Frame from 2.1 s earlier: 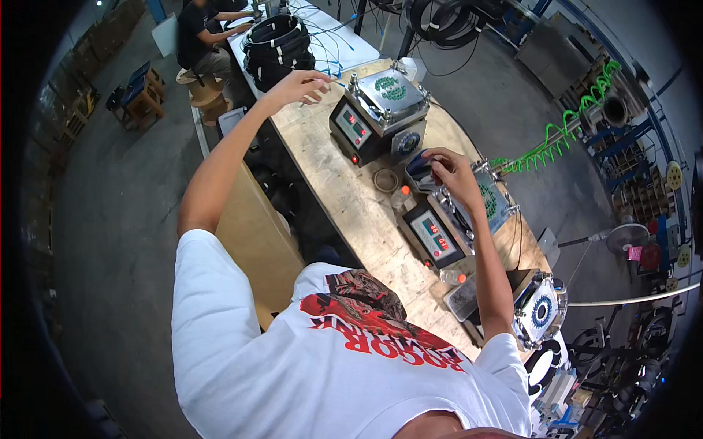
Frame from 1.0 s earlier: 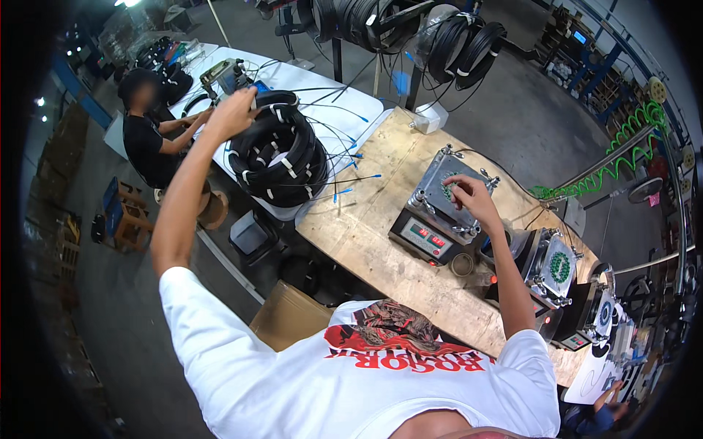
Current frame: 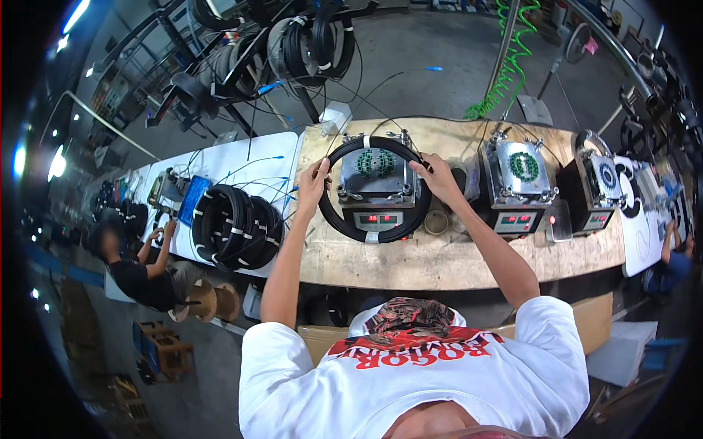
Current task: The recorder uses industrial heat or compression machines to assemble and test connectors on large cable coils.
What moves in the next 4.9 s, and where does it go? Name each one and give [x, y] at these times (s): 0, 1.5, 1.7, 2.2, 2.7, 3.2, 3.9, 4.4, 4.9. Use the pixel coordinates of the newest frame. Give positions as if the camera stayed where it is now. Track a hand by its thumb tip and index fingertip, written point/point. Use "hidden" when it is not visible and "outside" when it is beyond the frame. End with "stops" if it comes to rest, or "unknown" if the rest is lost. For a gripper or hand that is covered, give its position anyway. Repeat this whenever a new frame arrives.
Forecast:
black cable coil with blue connectors: [373, 189] [369, 217] [362, 230] [350, 257] [348, 255] [357, 250] [356, 243] [352, 246] [352, 247]
left hand: [326, 160]/[332, 164] [286, 122]/[300, 108] [262, 150]/[262, 130] [308, 202]/[310, 183] [375, 240]/[370, 235] [379, 244]/[385, 225] [379, 245]/[384, 237] [376, 254]/[379, 247] [372, 254]/[374, 249]
right hand: [412, 165]/[417, 163] [430, 109]/[418, 104] [444, 134]/[437, 121] [420, 194]/[418, 179] [377, 237]/[371, 224] [380, 247]/[378, 240] [384, 250]/[386, 243] [382, 258]/[389, 258] [384, 257]/[389, 254]

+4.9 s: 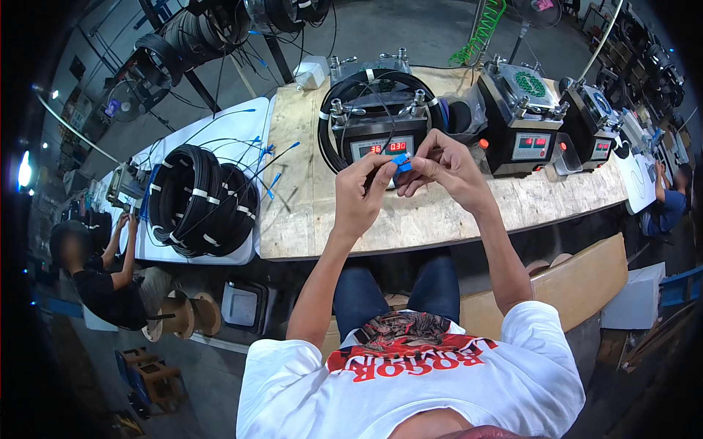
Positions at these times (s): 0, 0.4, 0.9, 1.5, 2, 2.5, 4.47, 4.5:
black cable coil with blue connectors: [379, 128] [381, 130] [380, 128] [382, 128] [389, 122] [410, 126] [378, 127] [378, 125]
left hand: [395, 165]/[394, 163] [395, 166]/[391, 162] [393, 172]/[396, 172] [375, 160]/[385, 162] [365, 170]/[370, 159] [349, 163]/[356, 174] [288, 83]/[292, 78] [285, 83]/[289, 78]
right hand: [417, 160]/[421, 159] [430, 153]/[432, 147] [417, 171]/[410, 160] [471, 124]/[469, 119] [453, 151]/[449, 150] [568, 159]/[568, 162] [466, 46]/[476, 44] [466, 43]/[475, 39]

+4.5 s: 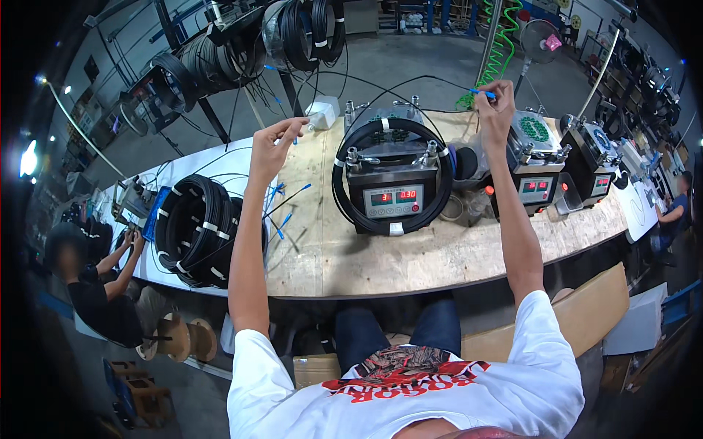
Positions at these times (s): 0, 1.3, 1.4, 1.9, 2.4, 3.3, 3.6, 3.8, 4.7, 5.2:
left hand: [303, 127]/[307, 122] [375, 107]/[371, 105] [375, 107]/[371, 106] [375, 107]/[371, 107] [376, 109]/[373, 110] [384, 120]/[381, 117] [380, 115]/[382, 108] [382, 113]/[384, 107] [379, 114]/[383, 107] [366, 107]/[372, 96]
right hand: [477, 94]/[486, 90] [396, 112]/[395, 110] [395, 113]/[396, 111] [390, 116]/[404, 112] [388, 121]/[398, 115] [398, 116]/[398, 113] [398, 100]/[403, 93] [395, 105]/[410, 108] [411, 97]/[411, 99] [434, 98]/[434, 90]

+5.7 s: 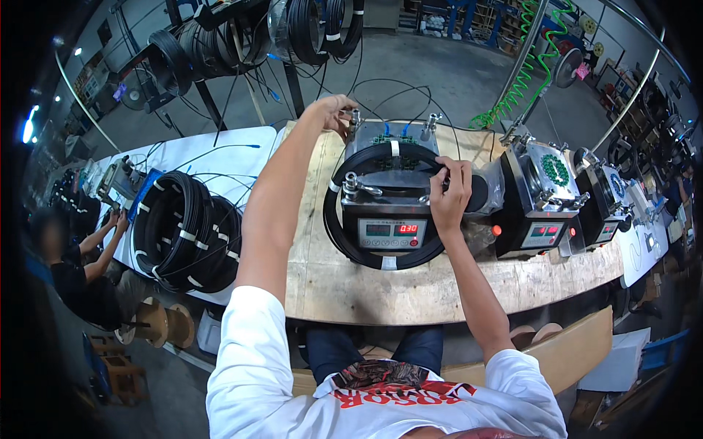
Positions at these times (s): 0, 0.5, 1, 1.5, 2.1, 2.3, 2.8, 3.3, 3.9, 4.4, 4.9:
left hand: [359, 108]/[357, 114] [342, 107]/[347, 108] [340, 101]/[351, 106] [338, 106]/[344, 109] [390, 207]/[380, 188] [372, 201]/[356, 194] [341, 193]/[331, 187] [340, 194]/[335, 190] [334, 193]/[330, 190] stops
right hand: [443, 174]/[441, 160] [440, 173]/[439, 160] [443, 173]/[442, 161] [440, 174]/[439, 161] [436, 180]/[443, 163] [438, 194]/[444, 173] [438, 197]/[444, 174] [428, 205]/[432, 189] [458, 188]/[463, 186] [461, 196]/[466, 187] [424, 228]/[440, 202]

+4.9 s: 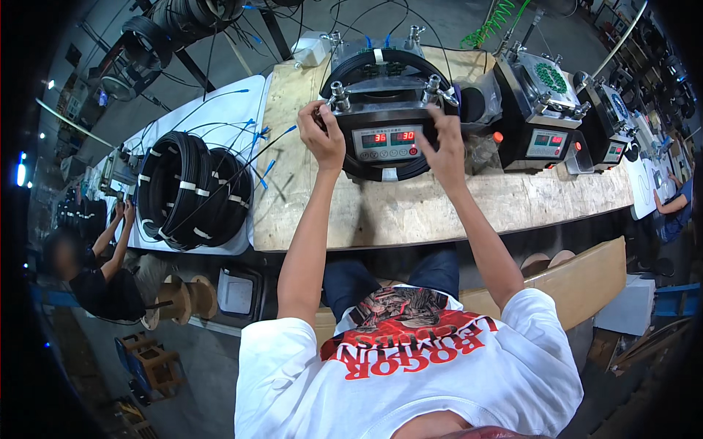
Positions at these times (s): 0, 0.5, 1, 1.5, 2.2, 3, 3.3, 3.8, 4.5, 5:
left hand: [324, 107]/[322, 106] [325, 105]/[323, 103] [305, 116]/[307, 110] [319, 111]/[323, 108] [332, 108]/[327, 105] [332, 24]/[323, 34] [338, 25]/[330, 33] [324, 35]/[330, 41] [334, 38]/[323, 30] [337, 37]/[321, 29]
right hand: [420, 136]/[432, 107] [411, 152]/[408, 115] [440, 122]/[459, 106] [444, 116]/[445, 120] [446, 100]/[452, 99] [441, 18]/[443, 21] [439, 17]/[427, 27] [432, 23]/[422, 32] [427, 30]/[425, 29] [413, 32]/[422, 28]

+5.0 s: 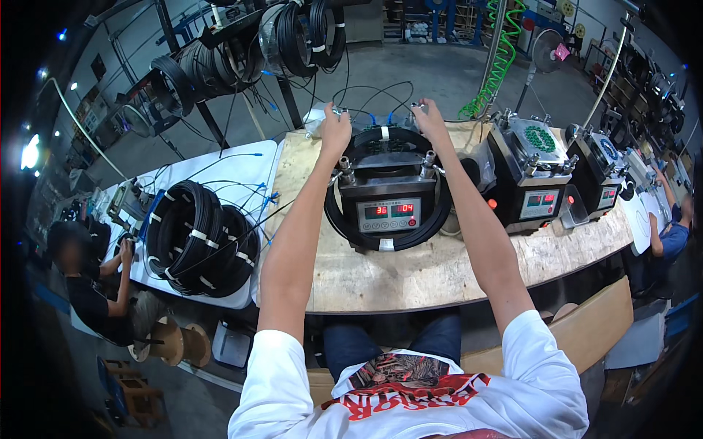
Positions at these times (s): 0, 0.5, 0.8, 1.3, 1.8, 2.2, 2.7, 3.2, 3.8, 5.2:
right hand: [410, 108]/[418, 103] [416, 113]/[416, 102] [420, 117]/[417, 97] [411, 110]/[418, 103] [414, 115]/[419, 102] [417, 114]/[417, 96] [419, 106]/[418, 97] [423, 98]/[417, 106] stops

